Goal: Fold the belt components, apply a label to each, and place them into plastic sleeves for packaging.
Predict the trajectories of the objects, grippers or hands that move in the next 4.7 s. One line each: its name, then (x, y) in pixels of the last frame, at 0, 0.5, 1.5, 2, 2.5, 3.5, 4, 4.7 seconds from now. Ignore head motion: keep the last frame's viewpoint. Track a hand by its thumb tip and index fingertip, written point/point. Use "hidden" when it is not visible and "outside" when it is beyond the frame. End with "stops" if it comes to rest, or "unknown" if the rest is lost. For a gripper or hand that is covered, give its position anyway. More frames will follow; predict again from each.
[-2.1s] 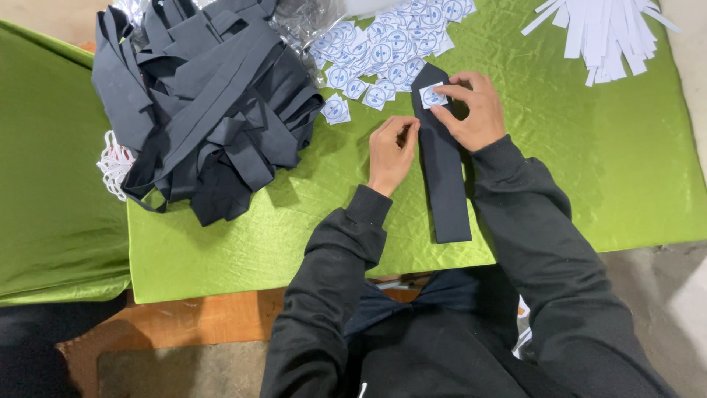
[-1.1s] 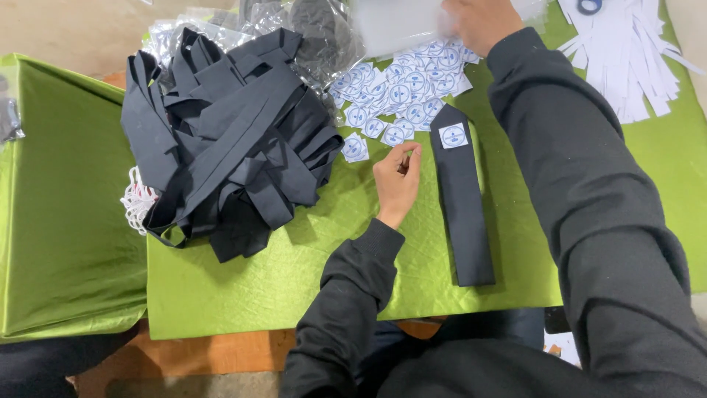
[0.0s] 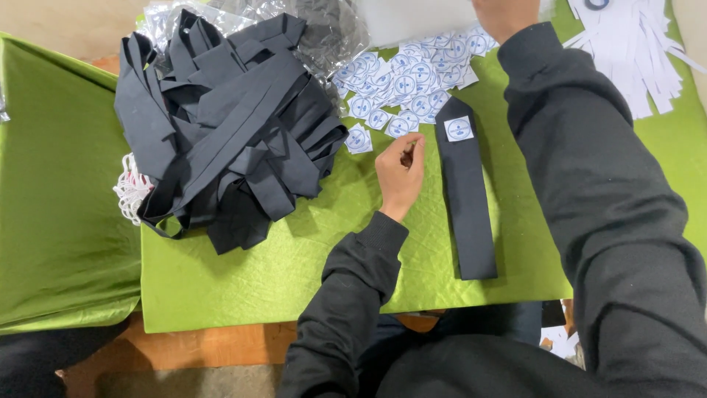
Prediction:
folded dark fabric strip with pointed tip: (468, 190) (468, 190) (468, 190) (468, 190) (466, 192) (464, 210) (458, 200) (453, 195)
white square label with blue logo: (458, 129) (458, 129) (458, 129) (454, 132) (454, 133) (443, 151) (446, 136) (446, 135)
clear plastic sleeve: hidden (438, 52) (418, 75) stops
left hand: (419, 141)/(424, 138) (387, 104)/(401, 89) (408, 114)/(402, 99) (401, 111)/(408, 108) (410, 114)/(409, 117) (400, 107)/(402, 110) (413, 121)/(413, 119) (412, 123)/(418, 121)

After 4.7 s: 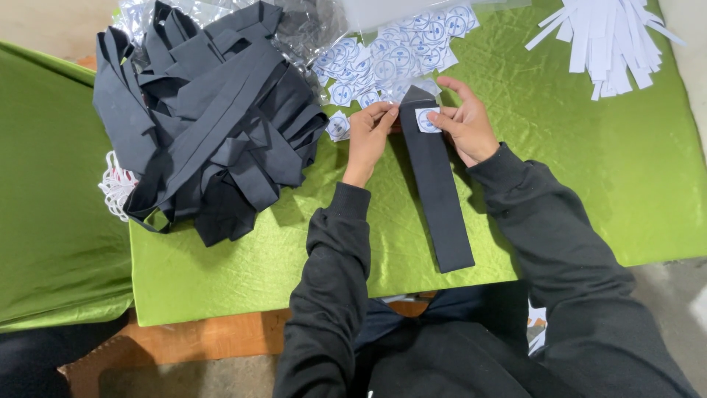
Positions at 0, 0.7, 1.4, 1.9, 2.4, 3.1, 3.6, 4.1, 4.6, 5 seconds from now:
white square label with blue logo: (428, 119) (428, 119) (423, 123) (418, 124) (418, 126) (413, 126) (411, 125) (412, 122) (413, 116) (413, 114)
clear plastic sleeve: (400, 57) (398, 65) (397, 67) (398, 67) (395, 69) (395, 71) (395, 77) (397, 77) stops
left hand: (395, 108)/(401, 107) (400, 123)/(393, 135) (395, 113)/(397, 93) (397, 114)/(398, 92) (390, 117)/(395, 97) (380, 115)/(386, 97) (394, 113)/(395, 101) (390, 108)/(400, 100) (389, 114)/(397, 108) (388, 109)/(392, 100)
right hand: (429, 115)/(440, 79) (427, 114)/(441, 80) (421, 119)/(433, 89) (424, 119)/(446, 119) (437, 124)/(434, 115) (429, 136)/(440, 112) (420, 134)/(445, 122) (411, 138)/(423, 131) (409, 129)/(431, 132) (413, 161)/(431, 122)

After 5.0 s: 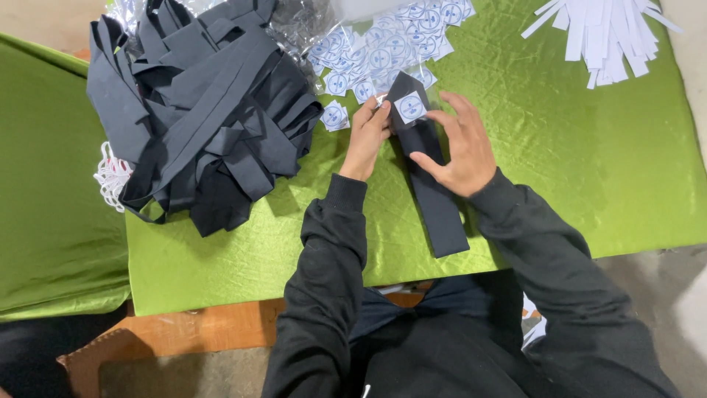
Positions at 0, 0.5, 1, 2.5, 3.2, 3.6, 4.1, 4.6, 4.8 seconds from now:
folded dark fabric strip with pointed tip: (426, 168) (428, 165) (433, 148) (436, 151) (434, 142) (442, 134) (427, 127) (420, 114) (418, 119)
white square label with blue logo: (410, 107) (411, 105) (424, 87) (431, 87) (430, 80) (445, 71) (469, 85) (466, 80) (466, 88)
clear plastic sleeve: (395, 64) (402, 75) (422, 93) (430, 118) (433, 126) (443, 132) (434, 122) (426, 111) (421, 117)
left hand: (385, 101)/(389, 93) (398, 111)/(385, 91) (415, 136)/(405, 112) (425, 163)/(418, 138) (426, 185)/(418, 156) (432, 189)/(425, 161) (388, 164)/(360, 137) (361, 153)/(341, 145) (343, 159)/(332, 137)
right hand: (410, 153)/(428, 114) (432, 256)/(438, 230) (427, 238)/(447, 200) (448, 230)/(468, 198) (444, 216)/(468, 199) (445, 208)/(454, 200) (401, 242)/(402, 232) (497, 64)/(503, 56) (497, 72)/(496, 64)

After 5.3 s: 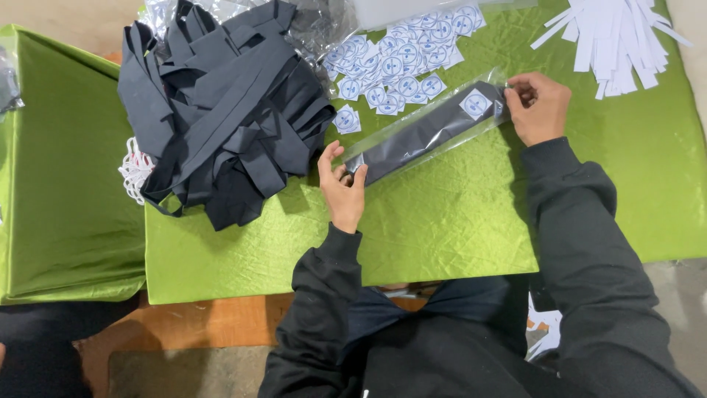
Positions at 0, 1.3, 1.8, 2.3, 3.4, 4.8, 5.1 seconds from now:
folded dark fabric strip with pointed tip: (425, 134) (410, 135) (410, 132) (417, 138) (417, 138) (417, 138) (426, 140)
white square label with blue logo: (475, 105) (466, 118) (473, 114) hidden hidden (483, 127) (483, 129)
left hand: (363, 166)/(340, 145) (347, 155)/(332, 142) (339, 157)/(328, 144) (393, 168)/(387, 138) (398, 172)/(391, 142) (388, 178)/(388, 142) (364, 171)/(377, 144)
right hand: (508, 87)/(508, 86) (475, 91)/(471, 85) (494, 86)/(483, 83) (442, 113)/(440, 96) (448, 104)/(456, 78) (505, 101)/(509, 77) (473, 156)/(481, 113)

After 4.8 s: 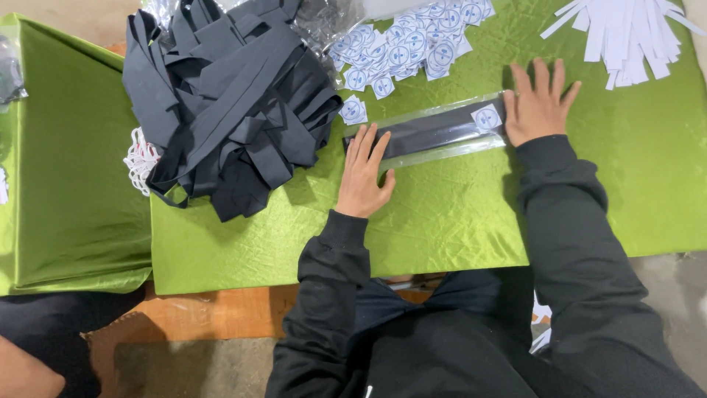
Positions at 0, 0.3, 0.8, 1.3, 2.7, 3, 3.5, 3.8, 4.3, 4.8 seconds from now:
clear plastic sleeve: (434, 130) (434, 131) (431, 122) (432, 116) (430, 116) (431, 115) (443, 117) stops
left hand: (389, 170)/(390, 134) (365, 163)/(379, 135) (351, 137)/(330, 121) (355, 147)/(341, 121) (348, 144)/(336, 128) (342, 143)/(334, 125) (395, 155)/(399, 140) (395, 156)/(401, 134) (380, 168)/(392, 127) (365, 154)/(370, 137)
right hand: (509, 91)/(513, 67) (476, 148)/(485, 104) (501, 107)/(506, 81) (516, 97)/(522, 72) (505, 97)/(510, 91) (510, 92)/(514, 88) (395, 143)/(378, 124) (431, 122)/(427, 98) (510, 83)/(517, 58) (488, 143)/(488, 93)

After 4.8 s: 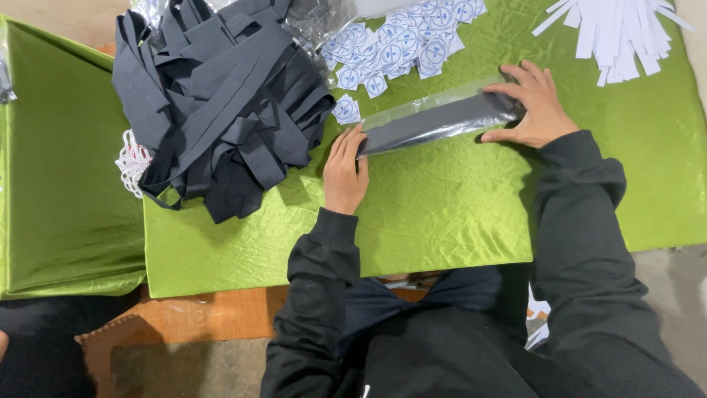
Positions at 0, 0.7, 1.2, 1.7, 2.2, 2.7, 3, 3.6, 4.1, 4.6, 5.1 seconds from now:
left hand: (360, 154)/(365, 136) (347, 141)/(339, 131) (350, 145)/(341, 129) (356, 163)/(347, 129) (358, 159)/(346, 127) (385, 164)/(386, 138) (392, 168)/(390, 140) (396, 168)/(397, 142) stops
right hand: (483, 141)/(482, 91) (516, 80)/(521, 64) (510, 82)/(515, 81) (510, 84)/(514, 80) (512, 86)/(513, 80) (442, 113)/(441, 96) (382, 156)/(372, 133) (425, 135)/(433, 95) (495, 92)/(507, 61) (519, 88)/(521, 57) (539, 89)/(539, 65)

